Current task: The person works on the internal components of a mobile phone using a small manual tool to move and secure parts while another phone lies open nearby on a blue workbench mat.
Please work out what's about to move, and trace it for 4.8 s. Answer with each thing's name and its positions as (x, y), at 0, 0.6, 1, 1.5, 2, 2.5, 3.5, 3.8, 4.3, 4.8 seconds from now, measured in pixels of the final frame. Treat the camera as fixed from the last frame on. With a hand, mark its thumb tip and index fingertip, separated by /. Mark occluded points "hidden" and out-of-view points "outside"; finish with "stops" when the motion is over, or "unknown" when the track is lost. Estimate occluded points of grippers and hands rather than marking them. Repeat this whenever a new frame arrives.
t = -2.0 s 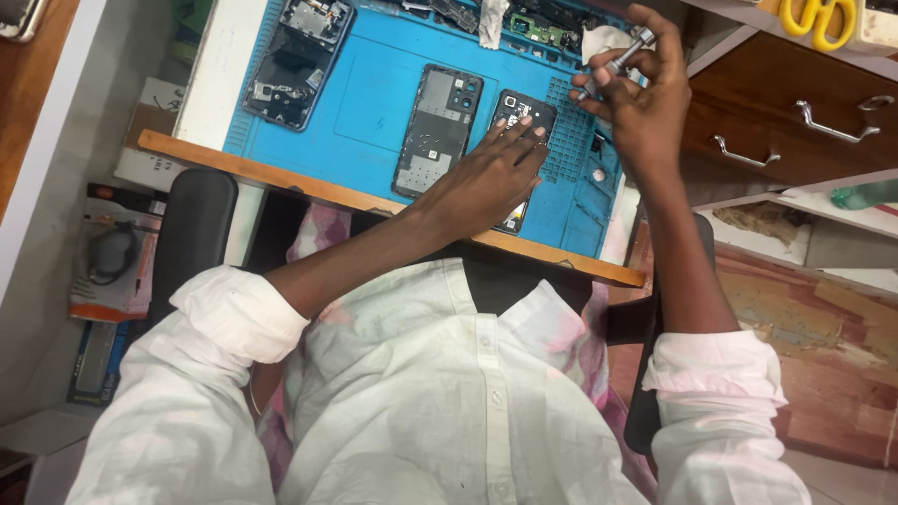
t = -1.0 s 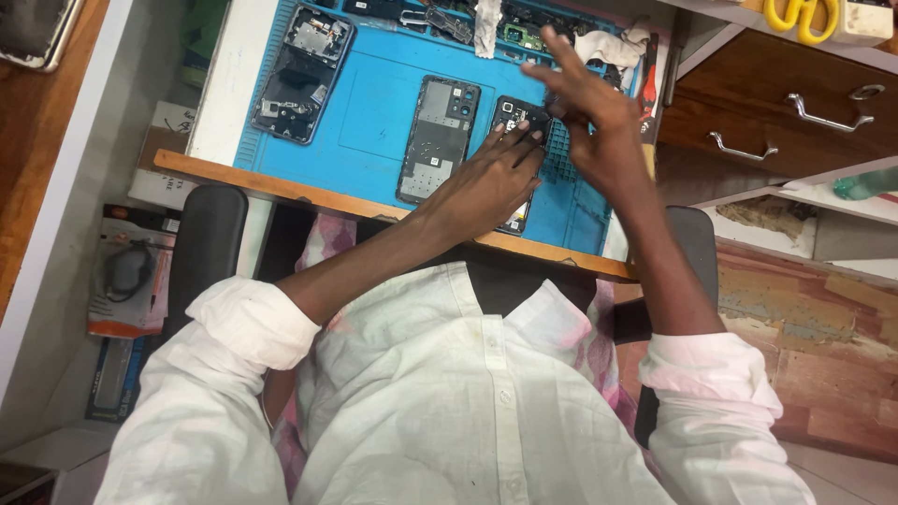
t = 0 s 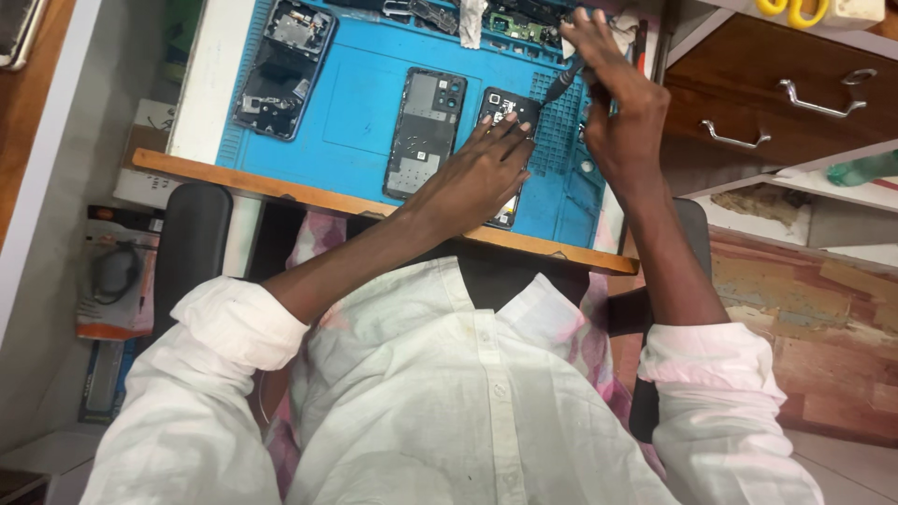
small silver precision screwdriver: (567, 77) (593, 63) (595, 67) (586, 67) (548, 77) (568, 79) (553, 80) (557, 78) stops
right hand: (597, 74)/(572, 25) (581, 70)/(622, 6) (579, 71)/(626, 16) (564, 74)/(607, 19) (576, 97)/(548, 35) (556, 75)/(570, 37) (587, 87)/(561, 35) (592, 87)/(567, 30) (605, 88)/(566, 25) (579, 84)/(565, 27)

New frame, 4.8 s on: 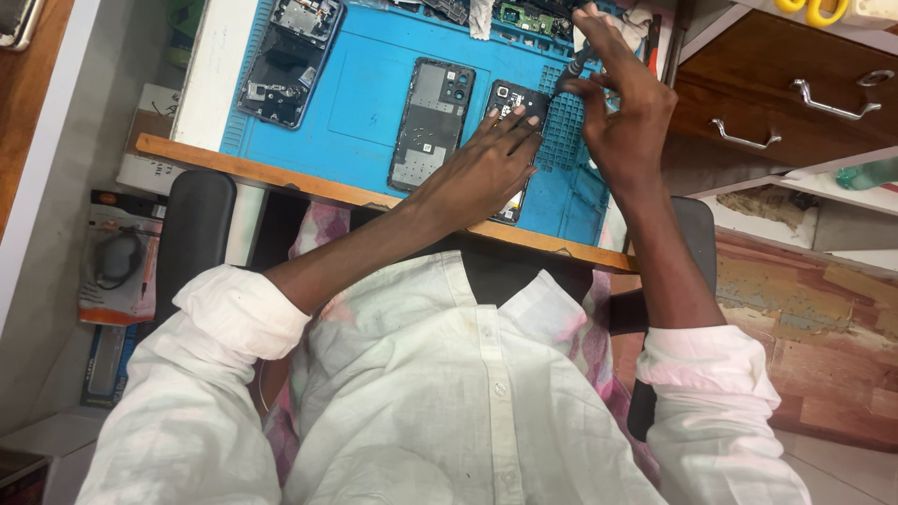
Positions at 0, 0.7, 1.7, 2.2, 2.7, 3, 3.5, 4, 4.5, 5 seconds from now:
small silver precision screwdriver: (574, 67) (579, 66) (584, 58) (576, 102) (556, 107) (557, 104) (567, 103) (568, 105) (578, 100) (587, 95)
left hand: (533, 173)/(533, 138) (533, 171)/(533, 138) (532, 173)/(531, 138) (531, 172)/(531, 139) (531, 171)/(532, 140) (532, 171)/(532, 137) (530, 172)/(535, 138) (532, 172)/(537, 138) (534, 172)/(540, 138) (521, 160)/(537, 126)
right hand: (592, 79)/(580, 19) (570, 66)/(592, 18) (577, 68)/(599, 15) (547, 96)/(558, 101) (545, 100)/(562, 97) (546, 101)/(559, 93) (542, 106)/(557, 98) (548, 100)/(562, 99) (557, 96)/(569, 91) (547, 93)/(567, 93)

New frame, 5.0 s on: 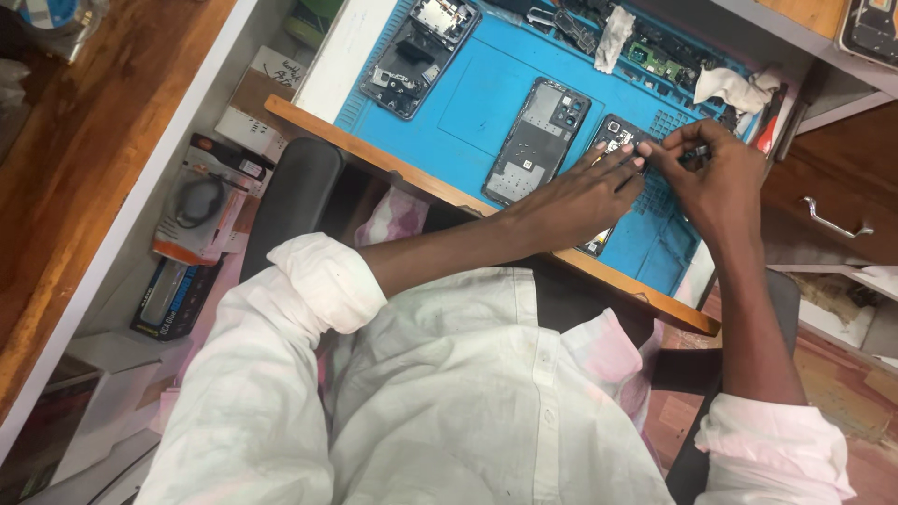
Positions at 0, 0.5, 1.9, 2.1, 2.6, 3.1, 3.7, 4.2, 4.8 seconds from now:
small silver precision screwdriver: (693, 154) (692, 157) (695, 161) (696, 158) (693, 156) (721, 150) (672, 153) (660, 155) (661, 152)
left hand: (610, 203)/(634, 175) (614, 205)/(629, 178) (618, 210)/(631, 179) (619, 211)/(631, 180) (619, 214)/(630, 183) (619, 218)/(628, 186) (618, 218)/(627, 185) (630, 214)/(627, 198) (639, 249)/(619, 240)
right hand: (652, 145)/(672, 148) (650, 153)/(665, 154) (656, 166)/(661, 150) (658, 164)/(668, 146) (653, 148)/(664, 145) (747, 120)/(751, 105) (651, 158)/(660, 159) stops

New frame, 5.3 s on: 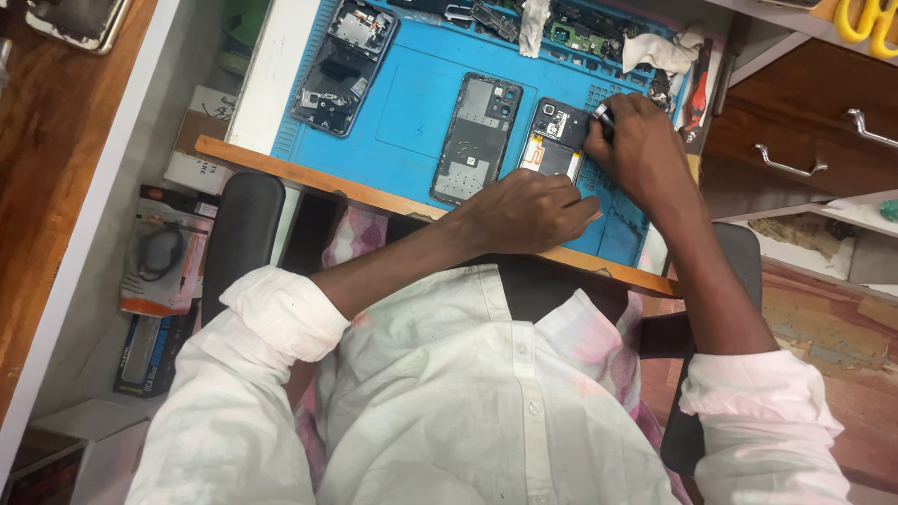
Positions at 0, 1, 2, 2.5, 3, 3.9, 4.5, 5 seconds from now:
small silver precision screwdriver: (602, 116) (527, 121) (633, 114) (622, 126) hidden hidden hidden hidden
opened phone with white battery: (550, 160) (550, 175) (555, 174) (555, 174) (562, 168) stops
left hand: (593, 223)/(573, 214) (597, 313)/(603, 308) (578, 301)/(574, 298) (572, 307)/(578, 299) (580, 303)/(591, 296) (508, 208)/(516, 214) (514, 210)/(520, 199) (510, 214)/(516, 219)
right hand: (593, 125)/(608, 113) (525, 148)/(535, 129) (609, 119)/(619, 130) (570, 204)/(584, 104) (548, 233)/(551, 122) (563, 227)/(554, 127) (558, 228)/(554, 131) (556, 230)/(551, 135)

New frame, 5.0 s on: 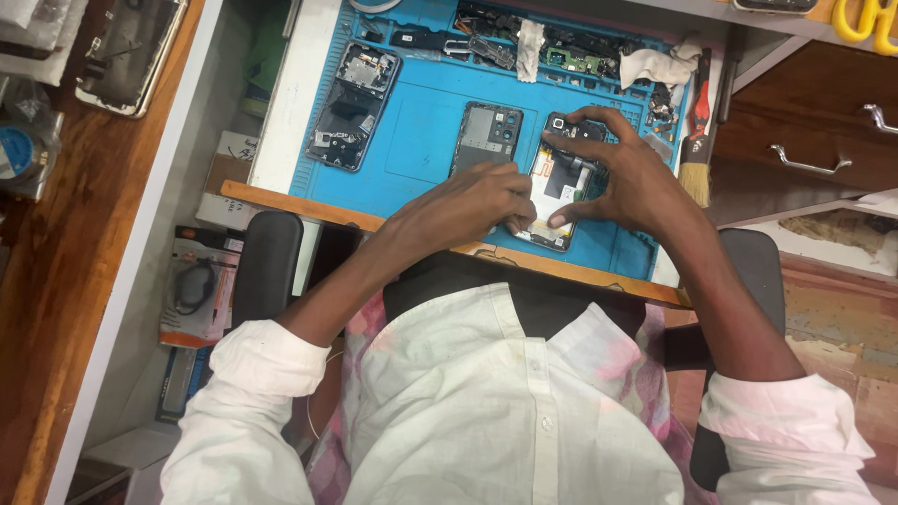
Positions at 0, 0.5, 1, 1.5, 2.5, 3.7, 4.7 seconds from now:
left hand: (511, 222)/(518, 226) (507, 220)/(505, 223) (499, 220)/(500, 217) (503, 218)/(499, 210) (508, 220)/(507, 218) stops

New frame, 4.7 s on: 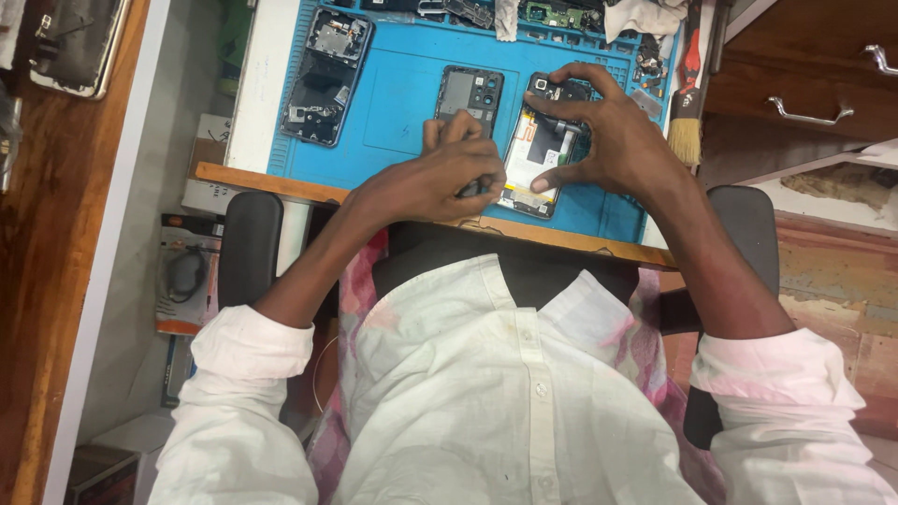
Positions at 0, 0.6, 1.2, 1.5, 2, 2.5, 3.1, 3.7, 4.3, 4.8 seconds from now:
left hand: (490, 201)/(491, 190) (488, 194)/(490, 196) (481, 196)/(495, 189) (494, 215)/(509, 195) (496, 199)/(518, 197) (494, 203)/(504, 198) (495, 170)/(521, 164) (416, 84)/(420, 74) (432, 98)/(436, 91) (499, 158)/(505, 134)
right hand: (542, 200)/(530, 106) (542, 198)/(530, 105) (540, 195)/(529, 102) (541, 193)/(530, 102) (540, 196)/(529, 104) (539, 196)/(527, 104) (540, 195)/(528, 101) (538, 197)/(528, 102) (535, 190)/(527, 106) (582, 128)/(578, 122)

